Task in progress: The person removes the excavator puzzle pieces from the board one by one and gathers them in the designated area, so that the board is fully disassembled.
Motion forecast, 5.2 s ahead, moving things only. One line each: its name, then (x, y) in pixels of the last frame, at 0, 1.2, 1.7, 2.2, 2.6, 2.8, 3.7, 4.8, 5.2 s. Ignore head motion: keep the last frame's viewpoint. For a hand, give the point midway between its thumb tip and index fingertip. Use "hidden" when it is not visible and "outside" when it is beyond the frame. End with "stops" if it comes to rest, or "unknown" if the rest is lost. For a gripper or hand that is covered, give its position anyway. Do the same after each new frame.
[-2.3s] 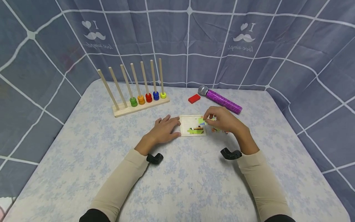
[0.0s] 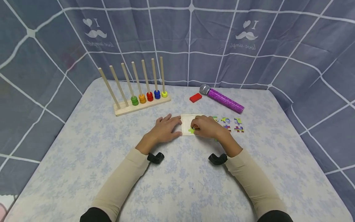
lime green puzzle piece: (193, 131) (194, 130) (194, 128) (226, 133) (229, 139) (228, 139) (230, 139) hidden hidden
right hand: (192, 131) (193, 130) (195, 126) (228, 135) (231, 141) (231, 141) (233, 140) (199, 129) (198, 130)

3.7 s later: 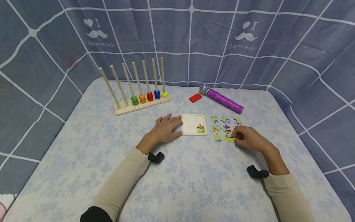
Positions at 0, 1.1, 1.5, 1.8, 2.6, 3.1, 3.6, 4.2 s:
green puzzle piece with red and orange stripes: (200, 129) (200, 129) (201, 129) (201, 129) (199, 128) (198, 128) (211, 124) (241, 138)
right hand: (232, 140) (198, 129) (198, 130) (199, 130) (197, 129) (197, 129) (210, 125) (240, 140)

